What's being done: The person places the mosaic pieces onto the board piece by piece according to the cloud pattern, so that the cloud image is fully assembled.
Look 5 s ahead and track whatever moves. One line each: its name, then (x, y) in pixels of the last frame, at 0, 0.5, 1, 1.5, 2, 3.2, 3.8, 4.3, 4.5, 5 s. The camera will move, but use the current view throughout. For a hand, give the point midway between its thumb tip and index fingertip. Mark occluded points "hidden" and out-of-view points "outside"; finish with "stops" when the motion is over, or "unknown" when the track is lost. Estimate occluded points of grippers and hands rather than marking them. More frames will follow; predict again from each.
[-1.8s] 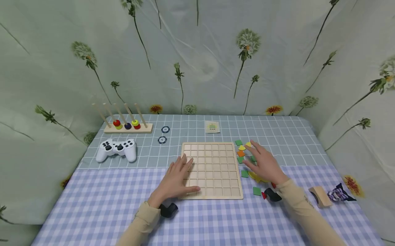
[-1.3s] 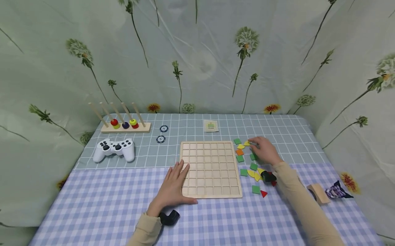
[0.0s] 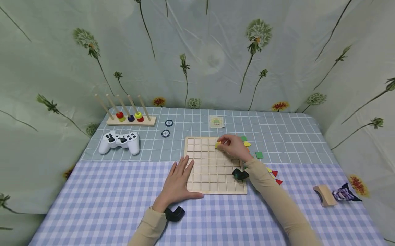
yellow fan-shaped mosaic piece: (218, 144) (205, 147) stops
orange square mosaic piece: (245, 150) (245, 150) (245, 150) (245, 150) hidden (247, 148) (219, 147) (212, 147) stops
right hand: (216, 145) (203, 147) (203, 148) (208, 146) (239, 145) (245, 150) (217, 147) (211, 147) stops

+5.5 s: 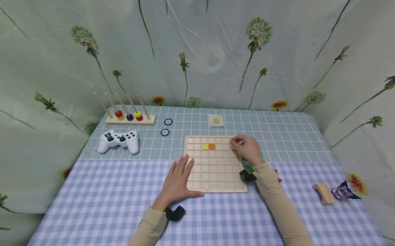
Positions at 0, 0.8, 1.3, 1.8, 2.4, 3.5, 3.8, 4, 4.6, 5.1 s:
yellow fan-shaped mosaic piece: (246, 142) (247, 142) (249, 144) (249, 143) (230, 144) (217, 146) stops
right hand: (229, 142) (246, 143) (248, 145) (249, 144) (229, 145) (217, 147) (223, 149) (234, 149) (263, 166) (265, 171)

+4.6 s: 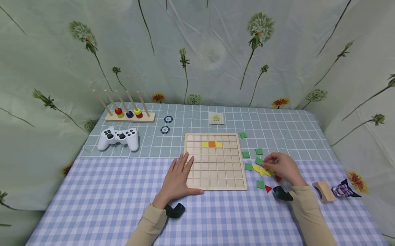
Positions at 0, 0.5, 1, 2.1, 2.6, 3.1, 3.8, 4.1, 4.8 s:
yellow fan-shaped mosaic piece: (267, 166) (267, 165) (267, 160) (207, 150) (198, 151) stops
right hand: (263, 165) (265, 169) (265, 162) (206, 151) (197, 150) (197, 150) (199, 150) (214, 146) (244, 134)

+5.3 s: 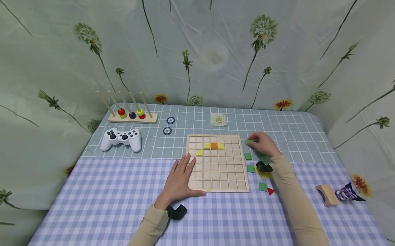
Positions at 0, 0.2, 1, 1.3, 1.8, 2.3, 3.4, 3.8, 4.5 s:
green square mosaic piece: (249, 141) (249, 142) (223, 150) (210, 151) (207, 152) stops
green square mosaic piece: (248, 156) (248, 156) (248, 156) (248, 156) (248, 156) (248, 156) (248, 156) (249, 157) (222, 152)
right hand: (247, 142) (248, 144) (223, 151) (211, 151) (206, 152) (209, 155) (248, 157) (249, 159) (221, 154)

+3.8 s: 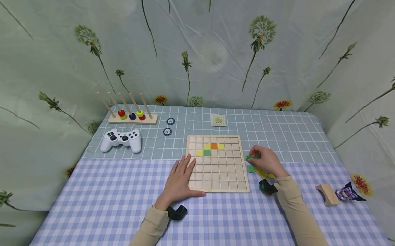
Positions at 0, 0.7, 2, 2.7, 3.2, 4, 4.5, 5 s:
green square mosaic piece: (249, 157) (221, 153) (214, 153) stops
green square mosaic piece: (261, 153) (261, 153) (261, 153) (261, 153) (261, 153) (238, 150) (222, 153) (221, 153)
right hand: (249, 159) (221, 154) (216, 153) (262, 151) (261, 154) (238, 153) (223, 152) (222, 152)

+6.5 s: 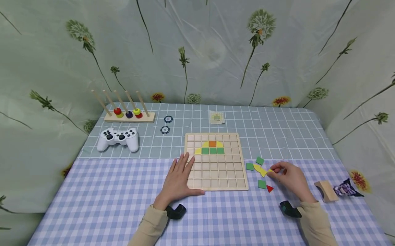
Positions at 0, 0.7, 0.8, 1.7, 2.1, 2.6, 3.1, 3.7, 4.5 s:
yellow fan-shaped mosaic piece: (270, 172) (271, 171) (271, 171) (236, 153) (228, 151) stops
right hand: (270, 173) (269, 174) (269, 173) (235, 153) (227, 151) (226, 149) (227, 151) (252, 156) (257, 170)

